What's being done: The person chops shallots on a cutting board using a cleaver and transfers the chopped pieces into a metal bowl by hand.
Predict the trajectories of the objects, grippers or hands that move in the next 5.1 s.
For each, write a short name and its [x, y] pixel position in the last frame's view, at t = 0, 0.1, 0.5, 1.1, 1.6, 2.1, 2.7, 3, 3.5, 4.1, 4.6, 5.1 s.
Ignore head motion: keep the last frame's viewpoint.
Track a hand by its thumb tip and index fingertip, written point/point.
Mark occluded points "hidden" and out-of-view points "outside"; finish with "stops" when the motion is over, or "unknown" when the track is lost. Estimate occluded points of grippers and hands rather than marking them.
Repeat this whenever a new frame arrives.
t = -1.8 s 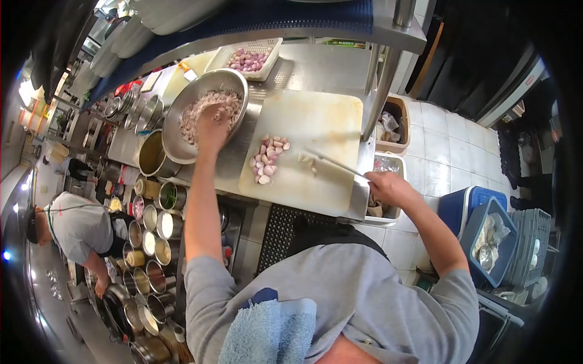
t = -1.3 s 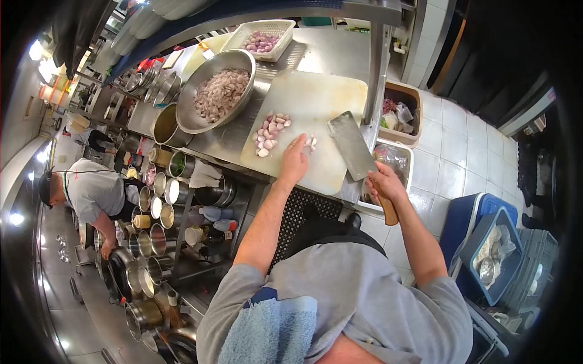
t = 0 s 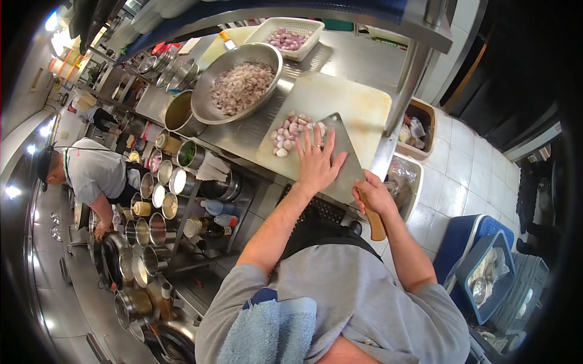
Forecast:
steel cleaver with wooden handle: [350, 167] [333, 147] [305, 88] [366, 154] [378, 160] [376, 164] [371, 165] [370, 166] [371, 165] [373, 163] [370, 162] [357, 166]
peeled shallot piece: hidden hidden hidden hidden hidden hidden hidden hidden hidden [290, 143] [336, 150] [340, 151]
left hand: [342, 155]/[330, 130] [325, 132]/[312, 107] [229, 81]/[231, 79] [317, 149]/[324, 139] [324, 171]/[326, 170] [322, 162]/[323, 160] [324, 158]/[324, 156] [242, 81]/[244, 81] [258, 96]/[262, 93] [289, 148]/[291, 136] [338, 154]/[338, 146] [337, 150]/[340, 151]
right hand: [355, 182]/[351, 182] [339, 161]/[333, 158] [313, 103]/[313, 101] [371, 170]/[371, 173] [385, 173]/[383, 175] [384, 178]/[382, 178] [378, 180]/[378, 184] [377, 181]/[377, 182] [379, 179]/[379, 182] [381, 183]/[379, 173] [379, 187]/[382, 177] [369, 196]/[371, 184]

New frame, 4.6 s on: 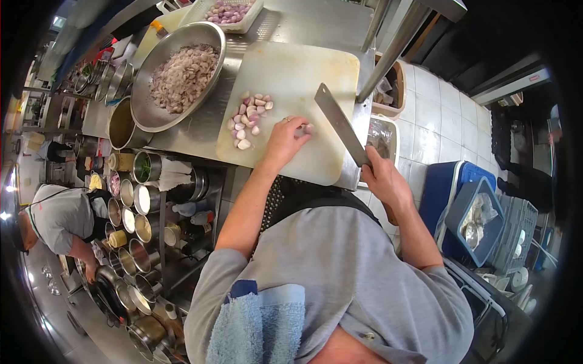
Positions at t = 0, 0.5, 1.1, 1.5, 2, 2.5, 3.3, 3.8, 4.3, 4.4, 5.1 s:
steel cleaver with wooden handle: [350, 138] [336, 146] [331, 143] [329, 139] [337, 141] [332, 138] [330, 137] [326, 135] [331, 139] [325, 134] [337, 141]
right hand: [365, 166]/[367, 154] [356, 178]/[356, 164] [349, 170]/[352, 164] [346, 163]/[349, 155] [355, 167]/[356, 160] [357, 164]/[355, 157] [351, 162]/[352, 154] [349, 157]/[350, 151] [352, 163]/[353, 155] [348, 156]/[350, 148] [357, 164]/[358, 154]

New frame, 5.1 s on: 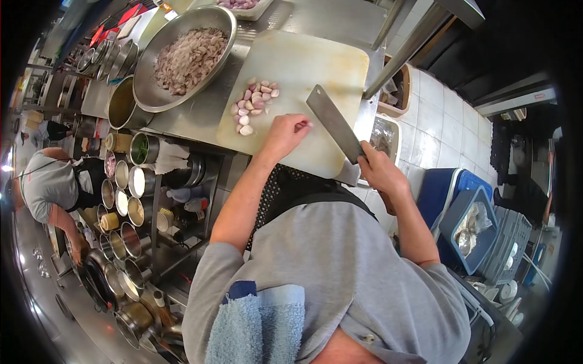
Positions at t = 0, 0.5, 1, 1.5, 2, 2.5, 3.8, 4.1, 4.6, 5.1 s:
steel cleaver with wooden handle: [343, 135] [340, 138] [336, 137] [334, 135] [333, 136] [338, 127] [332, 133] [331, 134] [339, 126] [343, 140]
left hand: [308, 128]/[306, 122] [309, 123]/[311, 120] [312, 124]/[315, 121] [308, 124]/[313, 122] [309, 124]/[313, 121] [323, 128]/[322, 128] [305, 128]/[311, 123] [305, 126]/[309, 122] [301, 121]/[306, 118] [290, 103]/[292, 100]
right hand: [361, 159]/[363, 149] [357, 164]/[359, 155] [361, 170]/[360, 161] [356, 165]/[357, 158] [353, 164]/[354, 155] [360, 150]/[355, 140] [354, 161]/[354, 151] [353, 160]/[353, 151] [360, 153]/[363, 146] [361, 164]/[363, 159]

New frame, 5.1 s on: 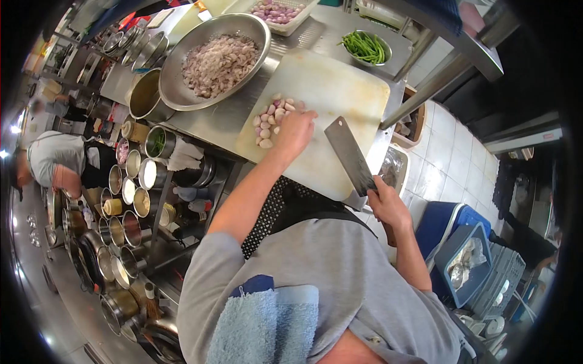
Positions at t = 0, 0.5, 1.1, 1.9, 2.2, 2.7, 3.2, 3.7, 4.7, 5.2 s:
steel cleaver with wooden handle: [356, 167] [351, 165] [344, 162] [342, 159] [348, 159] [345, 160] [343, 162] [343, 162] [348, 164] [340, 164]
peeled shallot piece: [310, 114] [321, 146] [324, 146] [323, 148] [324, 152] [330, 149] hidden hidden hidden hidden
left hand: [312, 124]/[313, 122] [320, 146]/[322, 143] [321, 148]/[327, 144] [322, 149]/[326, 145] [324, 151]/[326, 148] [323, 154]/[329, 151] [321, 153]/[330, 149] [322, 154]/[329, 151] [318, 155]/[315, 148] [321, 152]/[324, 148]
right hand: [370, 191]/[373, 187] [366, 193]/[368, 185] [362, 189]/[362, 182] [360, 184]/[363, 178] [364, 184]/[366, 175] [366, 191]/[366, 184] [362, 190]/[363, 183] [358, 189]/[361, 183] [363, 189]/[365, 181] [362, 197]/[361, 187]

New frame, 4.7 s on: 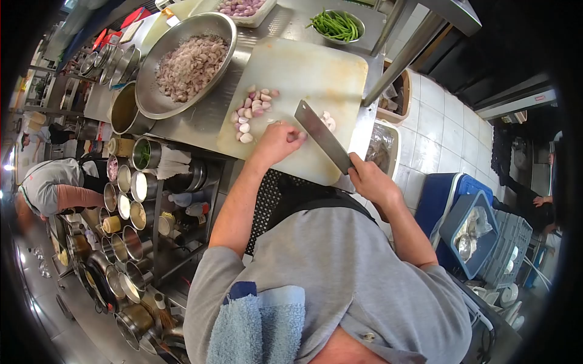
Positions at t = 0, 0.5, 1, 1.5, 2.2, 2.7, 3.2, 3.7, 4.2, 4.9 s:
left hand: [300, 141]/[297, 135] [303, 138]/[305, 133] [303, 138]/[302, 137] [301, 139]/[300, 138] [302, 138]/[303, 138] stops
right hand: [351, 171]/[352, 162] [351, 179]/[349, 168] [345, 168]/[343, 152] [347, 167]/[347, 149] [349, 163]/[348, 145] [350, 167]/[352, 148] [349, 173]/[348, 157] [347, 175]/[346, 158] [349, 177]/[351, 159] [348, 181]/[348, 170]

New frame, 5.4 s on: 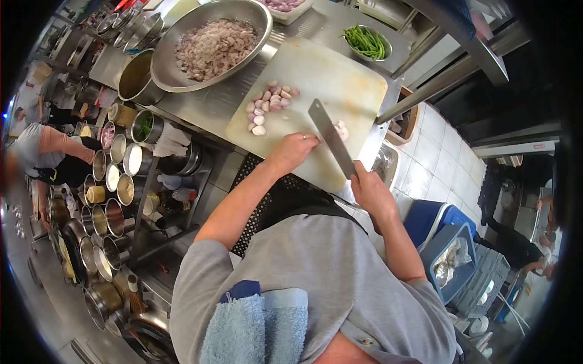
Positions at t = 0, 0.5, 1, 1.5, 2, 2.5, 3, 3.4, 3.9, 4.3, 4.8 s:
steel cleaver with wooden handle: [339, 150] [341, 160] [339, 162] [334, 163] [330, 158] [331, 158] [330, 158] [338, 160] [332, 161] [327, 157] [326, 156]
peeled shallot piece: [259, 130] [255, 125] [313, 145] hidden hidden hidden hidden hidden [309, 146] stops
left hand: [312, 147]/[317, 143] [265, 138]/[264, 131] [313, 145]/[312, 142] [312, 148]/[314, 146] [311, 147]/[311, 145] [312, 147]/[312, 147] [311, 147]/[311, 147] [311, 150]/[309, 149] [304, 149]/[310, 146] stops
right hand: [354, 178]/[357, 168] [357, 184]/[358, 177] [355, 188]/[359, 180] [353, 190]/[348, 175] [348, 184]/[349, 168] [352, 185]/[353, 168] [348, 184]/[351, 165] [351, 184]/[352, 174] [352, 194]/[352, 182] [347, 188]/[348, 177] [345, 184]/[346, 174]

